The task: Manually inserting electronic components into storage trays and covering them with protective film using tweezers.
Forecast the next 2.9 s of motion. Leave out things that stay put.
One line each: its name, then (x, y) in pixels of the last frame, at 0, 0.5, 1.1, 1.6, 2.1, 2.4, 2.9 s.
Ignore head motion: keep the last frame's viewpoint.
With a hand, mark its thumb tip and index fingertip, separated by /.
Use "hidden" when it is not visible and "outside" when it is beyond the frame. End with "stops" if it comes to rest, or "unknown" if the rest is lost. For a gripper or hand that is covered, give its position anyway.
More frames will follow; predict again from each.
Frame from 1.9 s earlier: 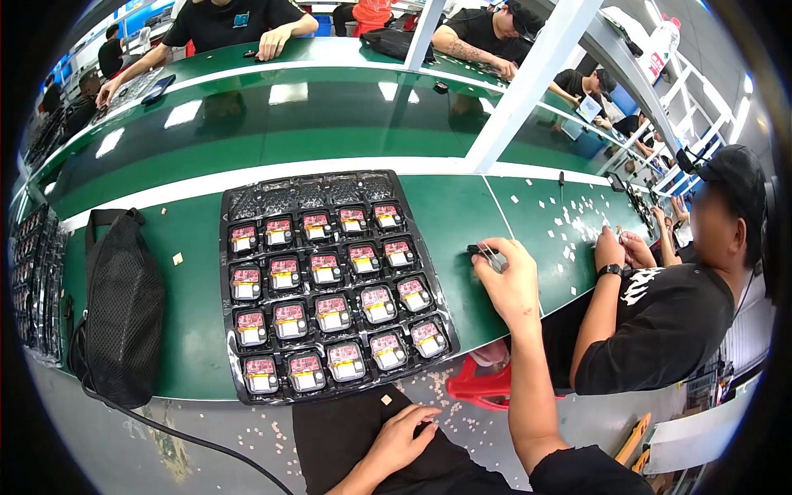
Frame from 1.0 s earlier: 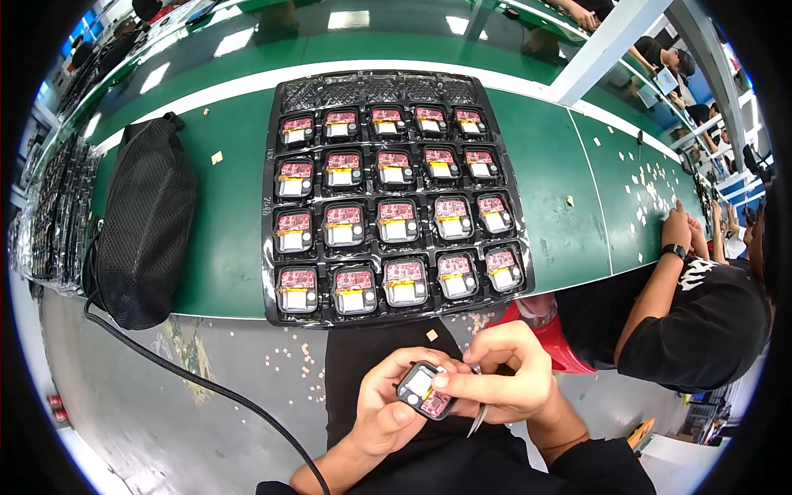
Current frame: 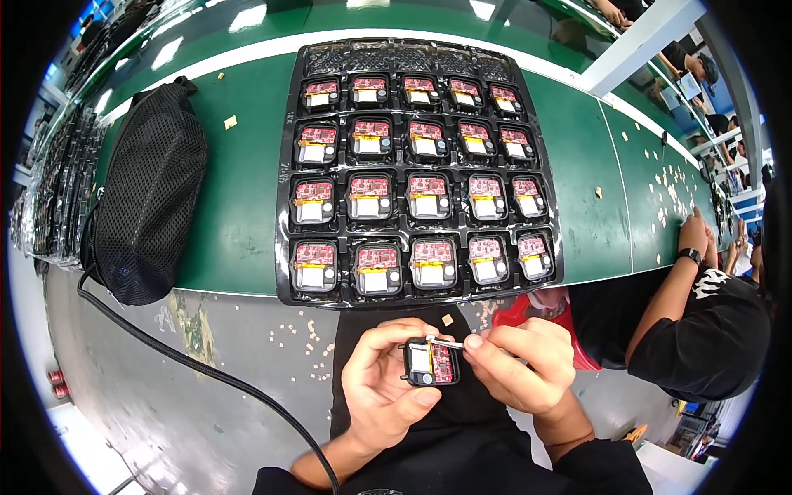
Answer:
black module with red circuit board: (431, 363) (433, 365) (427, 359) (371, 356) (310, 69) (322, 66) (325, 60)
metal tweezers: (460, 345) (461, 348) (454, 345) (573, 245) (569, 212) (569, 218) (559, 215)
left hand: (438, 397)/(411, 327) (442, 400)/(416, 330) (437, 393)/(409, 324) (393, 403)/(333, 311) (317, 64)/(299, 48) (332, 73)/(325, 63) (328, 83)/(329, 61)
right hand: (476, 351)/(471, 338) (466, 353)/(469, 338) (468, 349)/(467, 339) (567, 255)/(572, 236) (570, 217)/(568, 204) (568, 222)/(567, 210) (560, 220)/(560, 208)

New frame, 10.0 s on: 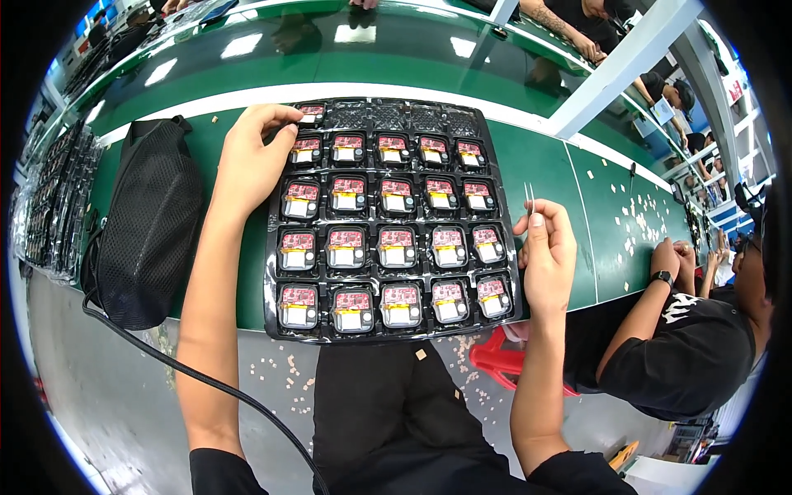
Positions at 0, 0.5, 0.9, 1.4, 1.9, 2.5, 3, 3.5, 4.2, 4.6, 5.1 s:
black module with red circuit board: hidden hidden hidden hidden hidden hidden (556, 217) (554, 218) (401, 405) (376, 396) (380, 397)
metal tweezers: (530, 204) (525, 206) (524, 206) (524, 207) (522, 207) (533, 249) (545, 273) (560, 229) (459, 413) (420, 378) (417, 376)
left hand: (289, 128)/(294, 117) (287, 130)/(292, 119) (288, 130)/(292, 120) (289, 131)/(294, 120) (288, 131)/(293, 121) (282, 121)/(287, 111) (288, 162)/(291, 138) (458, 407)/(472, 396) (431, 445)/(394, 358) (402, 436)/(362, 362) (410, 434)/(369, 367)
right hand: (534, 214)/(525, 207) (529, 218)/(522, 211) (528, 218)/(521, 212) (528, 220)/(521, 213) (528, 220)/(521, 213) (532, 255)/(534, 247) (540, 275)/(548, 261) (546, 226)/(563, 218) (415, 440)/(433, 372) (419, 385)/(427, 364) (423, 378)/(425, 369)

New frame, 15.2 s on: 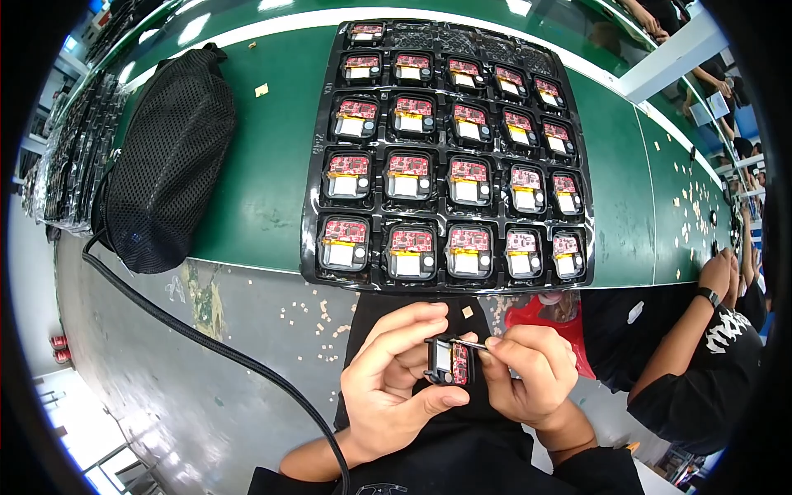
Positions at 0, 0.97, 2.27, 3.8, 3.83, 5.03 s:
black module with red circuit board: (449, 363) (453, 364) (436, 362) (433, 355) (433, 355) (430, 361)
metal tweezers: (480, 346) (485, 348) (471, 349) (466, 346) stops
left hand: (468, 396)/(442, 319) (476, 394)/(454, 329) (462, 401)/(432, 323) (433, 391)/(418, 307) (434, 391)/(418, 307) (433, 395)/(410, 311)
right hand: (478, 348)/(492, 342) (488, 356)/(498, 342) (483, 358)/(490, 347) (482, 352)/(484, 342) (481, 352)/(484, 342) (467, 351)/(474, 340)

